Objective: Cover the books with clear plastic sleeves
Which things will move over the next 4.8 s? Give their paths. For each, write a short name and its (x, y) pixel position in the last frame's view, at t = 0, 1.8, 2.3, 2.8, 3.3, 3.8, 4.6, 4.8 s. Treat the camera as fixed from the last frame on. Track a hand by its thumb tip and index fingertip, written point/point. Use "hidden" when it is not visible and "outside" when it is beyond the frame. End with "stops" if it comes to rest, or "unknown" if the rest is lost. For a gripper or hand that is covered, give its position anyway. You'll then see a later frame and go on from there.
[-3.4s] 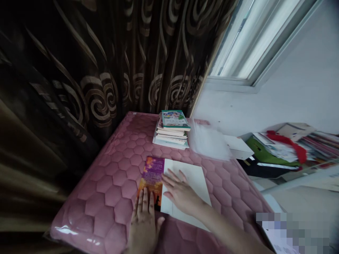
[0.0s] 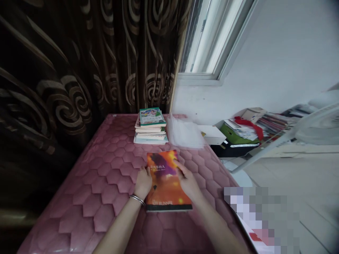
orange and purple paperback book: (166, 180) (153, 178) (154, 179) (157, 169) (154, 173) (155, 180) stops
clear plastic book sleeve: (164, 180) (151, 178) (152, 179) (155, 169) (154, 171) (155, 177) stops
right hand: (176, 169)/(172, 161) (168, 174)/(166, 176) unknown

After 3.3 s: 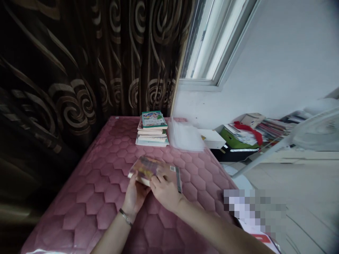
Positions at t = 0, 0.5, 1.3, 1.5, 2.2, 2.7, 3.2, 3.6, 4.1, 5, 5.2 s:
orange and purple paperback book: (156, 174) (157, 181) (157, 182) (157, 182) (158, 182) (158, 182) (156, 182) (155, 182) (156, 182) (158, 183) (157, 179)
clear plastic book sleeve: (156, 171) (157, 178) (157, 179) (157, 179) (157, 156) (153, 150) stops
left hand: (137, 172)/(144, 169) (138, 189)/(134, 185) (145, 201)/(152, 190) (144, 200)/(152, 191) (140, 164)/(139, 161) (141, 155)/(139, 158) stops
right hand: (152, 184)/(150, 186) (160, 197)/(156, 194) (182, 196)/(175, 196) (181, 197)/(175, 195) (179, 151)/(178, 153) (172, 157)/(171, 157) (176, 198)/(168, 192) (175, 198)/(167, 193) (174, 196)/(168, 195) (177, 167)/(171, 166) (172, 158)/(162, 152)

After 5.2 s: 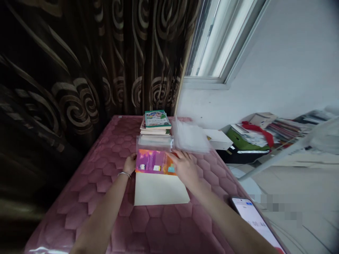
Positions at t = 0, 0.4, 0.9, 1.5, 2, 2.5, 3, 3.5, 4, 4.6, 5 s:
right hand: (176, 159)/(166, 152) (155, 173)/(157, 157) (150, 188)/(145, 170) (150, 184)/(144, 170) (156, 173)/(153, 163) (171, 159)/(174, 149) (171, 159)/(174, 153) (176, 158)/(177, 154) (175, 158)/(176, 155) (175, 160)/(175, 161) (174, 159)/(174, 163)

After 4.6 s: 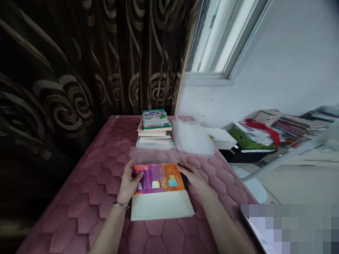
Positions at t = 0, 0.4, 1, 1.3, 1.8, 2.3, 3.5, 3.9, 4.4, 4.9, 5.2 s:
left hand: (143, 171)/(135, 159) (141, 170)/(135, 160) (141, 170)/(134, 161) (141, 169)/(134, 161) (138, 171)/(134, 162) (138, 169)/(133, 163) (138, 169)/(134, 164) (138, 168)/(137, 168) (139, 168)/(139, 171) stops

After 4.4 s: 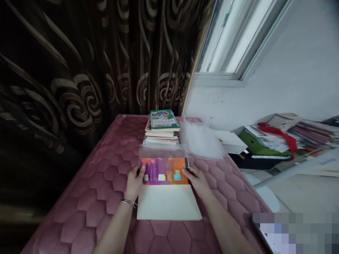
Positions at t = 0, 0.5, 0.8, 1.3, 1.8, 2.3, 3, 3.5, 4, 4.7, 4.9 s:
left hand: (146, 167)/(146, 170) (147, 168)/(147, 169) (148, 170)/(147, 169) (146, 168)/(147, 168) (147, 169)/(146, 171) (148, 171)/(146, 173) (149, 171)/(148, 172) (151, 175)/(149, 171) (148, 170)/(147, 171) stops

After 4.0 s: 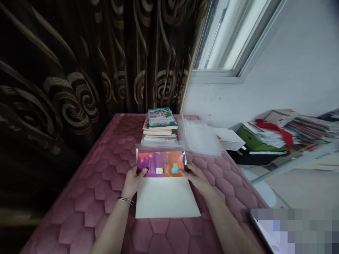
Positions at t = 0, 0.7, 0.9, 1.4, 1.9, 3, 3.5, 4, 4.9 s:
right hand: (179, 170)/(178, 170) (181, 170)/(179, 167) (182, 170)/(184, 168) (182, 166)/(183, 172) (182, 165)/(183, 170) (183, 165)/(184, 170) (182, 166)/(185, 170) (182, 165)/(184, 168) (182, 166)/(182, 170)

